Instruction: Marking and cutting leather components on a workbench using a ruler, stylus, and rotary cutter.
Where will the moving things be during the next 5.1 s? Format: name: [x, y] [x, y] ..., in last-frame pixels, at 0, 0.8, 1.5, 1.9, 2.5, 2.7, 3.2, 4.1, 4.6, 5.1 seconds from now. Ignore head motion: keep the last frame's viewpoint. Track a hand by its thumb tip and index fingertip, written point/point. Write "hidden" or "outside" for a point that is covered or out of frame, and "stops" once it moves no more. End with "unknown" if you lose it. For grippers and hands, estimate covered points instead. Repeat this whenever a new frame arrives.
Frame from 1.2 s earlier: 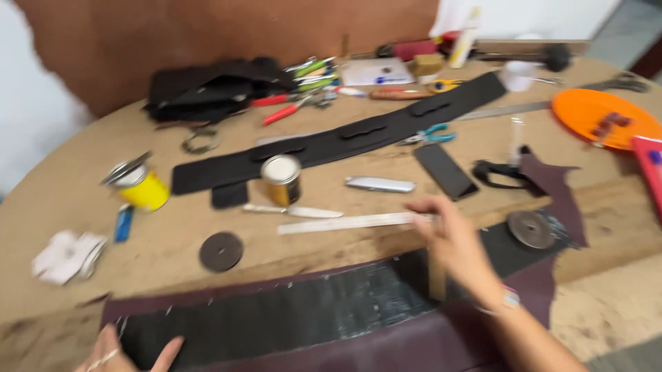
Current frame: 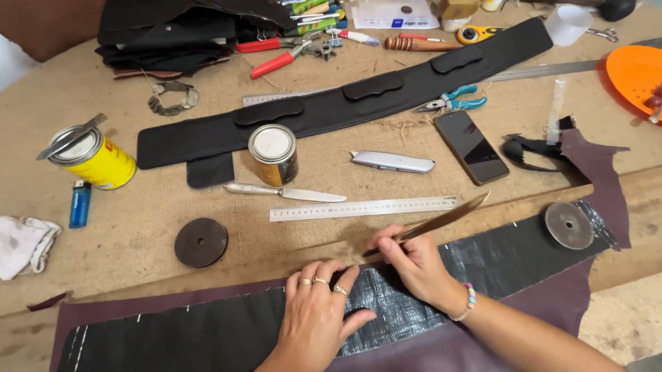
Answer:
gold feather-shaped stylus pen: [429, 224] [414, 236] [442, 219] [475, 325] [457, 354] [457, 353] [459, 345] [533, 235] [197, 250] [158, 227]
round metal disc weight: [569, 225] [569, 225] [569, 225] [569, 225] [569, 225] [569, 225] [569, 225] [534, 220] [195, 243] [159, 204]
dark round metal disc weight: [201, 242] [201, 242] [201, 242] [201, 242] [201, 242] [201, 242] [201, 242] [201, 242] [201, 242] [165, 209]
left hand: [375, 313]/[355, 268] [371, 318]/[361, 279] [365, 354]/[370, 332] [364, 352]/[371, 329] [366, 342]/[361, 330] [368, 344]/[361, 334] [367, 344]/[362, 334] [181, 340]/[109, 323] [189, 336]/[93, 330] [205, 331]/[101, 324]
right hand: [382, 239]/[372, 252] [375, 250]/[381, 265] [398, 230]/[391, 244] [413, 329]/[407, 341] [400, 349]/[402, 363] [400, 349]/[403, 365] [399, 345]/[399, 361] [517, 235]/[558, 207] [188, 265]/[203, 217] [164, 234]/[164, 198]

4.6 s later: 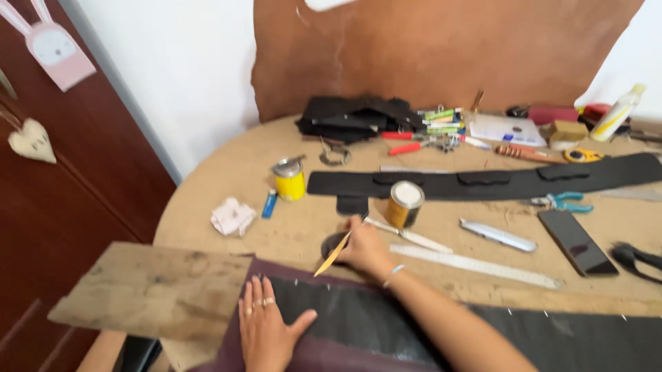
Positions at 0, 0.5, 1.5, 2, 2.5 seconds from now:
gold feather-shaped stylus pen: [337, 250] [312, 230] [524, 357] [554, 253] [406, 214]
long black template strip with white marks: [465, 333] [465, 333] [432, 343] [438, 253] [401, 245]
round metal disc weight: [337, 245] [318, 215] [312, 208] stops
dark round metal disc weight: [335, 251] [318, 220] [311, 214] stops
right hand: [329, 258]/[347, 229] [313, 236]/[323, 211] [515, 352]/[512, 324] [558, 236]/[555, 230] [395, 215]/[417, 193]

